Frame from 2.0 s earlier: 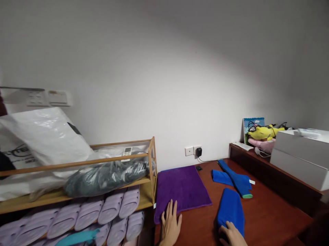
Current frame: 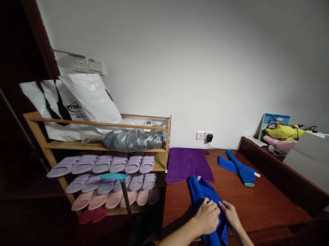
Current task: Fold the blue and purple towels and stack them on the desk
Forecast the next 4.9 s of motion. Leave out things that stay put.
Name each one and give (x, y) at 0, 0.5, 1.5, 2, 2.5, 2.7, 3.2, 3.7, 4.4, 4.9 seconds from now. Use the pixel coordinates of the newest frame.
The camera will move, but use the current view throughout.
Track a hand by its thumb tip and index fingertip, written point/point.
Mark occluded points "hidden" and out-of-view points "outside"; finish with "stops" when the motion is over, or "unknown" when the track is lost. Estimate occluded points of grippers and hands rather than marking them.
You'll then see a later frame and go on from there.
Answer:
blue towel: (207, 202) (211, 213) (208, 217) (218, 221) (212, 220) (213, 219) (209, 219) (212, 219) (213, 219) (210, 216)
left hand: (218, 218)/(218, 216) (191, 221)/(192, 220) (179, 217)/(180, 211) (180, 221)/(183, 207) (194, 222)/(194, 206) (189, 220)/(190, 205) (163, 212)/(165, 201) (162, 201)/(162, 192) (159, 195)/(157, 195) (158, 184)/(158, 185)
right hand: (219, 200)/(217, 206) (230, 210)/(228, 211) (243, 212)/(241, 214) (257, 218)/(258, 218) (231, 208)/(233, 198) (227, 206)/(230, 196) (230, 205)/(232, 195) (237, 207)/(237, 196) (241, 206)/(240, 196) (240, 207)/(240, 196)

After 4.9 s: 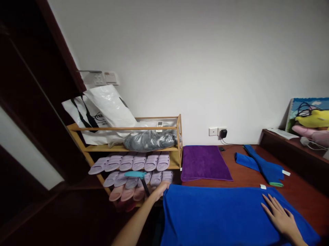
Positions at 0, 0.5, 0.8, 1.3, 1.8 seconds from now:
blue towel: (229, 215) (222, 209) (221, 202) (231, 193) (231, 191)
left hand: (174, 181)/(174, 182) (170, 188)/(169, 186) (169, 186)/(169, 186) (180, 167)/(180, 170) (189, 186)/(192, 175)
right hand: (265, 207)/(264, 196) (274, 191)/(277, 191) (276, 184)/(275, 187) (280, 170)/(282, 173) (255, 194)/(255, 183)

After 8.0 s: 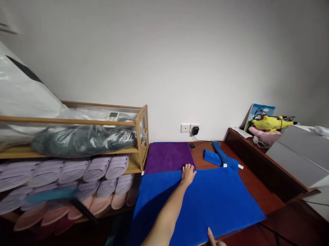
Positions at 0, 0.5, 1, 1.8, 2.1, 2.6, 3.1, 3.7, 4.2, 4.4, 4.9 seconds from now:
blue towel: (195, 204) (194, 202) (193, 201) (190, 200) (178, 202) (176, 181) (178, 189) outside outside (174, 226) (175, 200)

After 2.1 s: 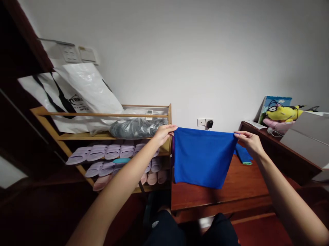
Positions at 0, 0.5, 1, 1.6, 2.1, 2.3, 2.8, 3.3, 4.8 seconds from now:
blue towel: (202, 157) (199, 148) (201, 151) (205, 164) (202, 182) (199, 175) (197, 169) (195, 168) (197, 180)
purple towel: (173, 147) (173, 147) (173, 147) (173, 147) (173, 147) (173, 147) (173, 147) (173, 147) (191, 150)
left hand: (179, 128)/(177, 127) (178, 131)/(175, 129) (175, 132)/(173, 134) (168, 147)/(166, 150) (172, 152)/(169, 154) (176, 146)/(173, 148) (177, 144)/(176, 144) (185, 152)/(183, 147) (184, 168)/(182, 160)
right hand: (235, 135)/(235, 132) (230, 133)/(230, 132) (232, 134)/(232, 136) (258, 148)/(257, 155) (233, 147)/(236, 156) (222, 141)/(224, 149) (214, 142)/(214, 145) (204, 154)/(206, 149) (208, 168)/(211, 162)

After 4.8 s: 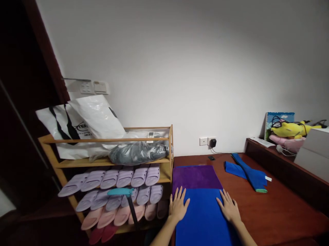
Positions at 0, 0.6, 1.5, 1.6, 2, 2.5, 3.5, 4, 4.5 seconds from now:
blue towel: (205, 217) (204, 212) (204, 198) (204, 197) (204, 194) (201, 189) (201, 200) (208, 206) (203, 196)
purple towel: (195, 178) (195, 178) (193, 166) (193, 166) (193, 166) (193, 166) (193, 166) (175, 187) (174, 186)
left hand: (188, 200)/(186, 189) (182, 191)/(182, 187) (178, 176)/(178, 178) (177, 174)/(177, 176) (177, 165)/(176, 166) (179, 157)/(178, 159) (190, 192)/(188, 183) (192, 208)/(190, 195) (191, 209)/(189, 195)
right hand: (216, 200)/(219, 191) (221, 192)/(218, 187) (229, 178)/(228, 179) (230, 176)/(229, 176) (228, 162)/(227, 165) (216, 158)/(216, 159) (211, 195)/(212, 185) (192, 199)/(191, 190) (216, 190)/(219, 182)

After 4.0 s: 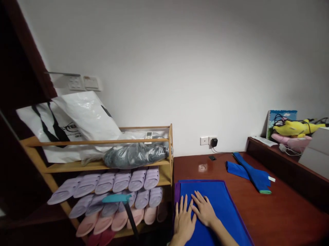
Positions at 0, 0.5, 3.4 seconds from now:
blue towel: (212, 210) (206, 199) (214, 236)
purple towel: (177, 193) (176, 190) (186, 203)
left hand: (196, 212)/(193, 198) (194, 214)/(191, 198) (198, 239)/(201, 218)
right hand: (194, 203)/(193, 192) (219, 192)/(222, 183) outside

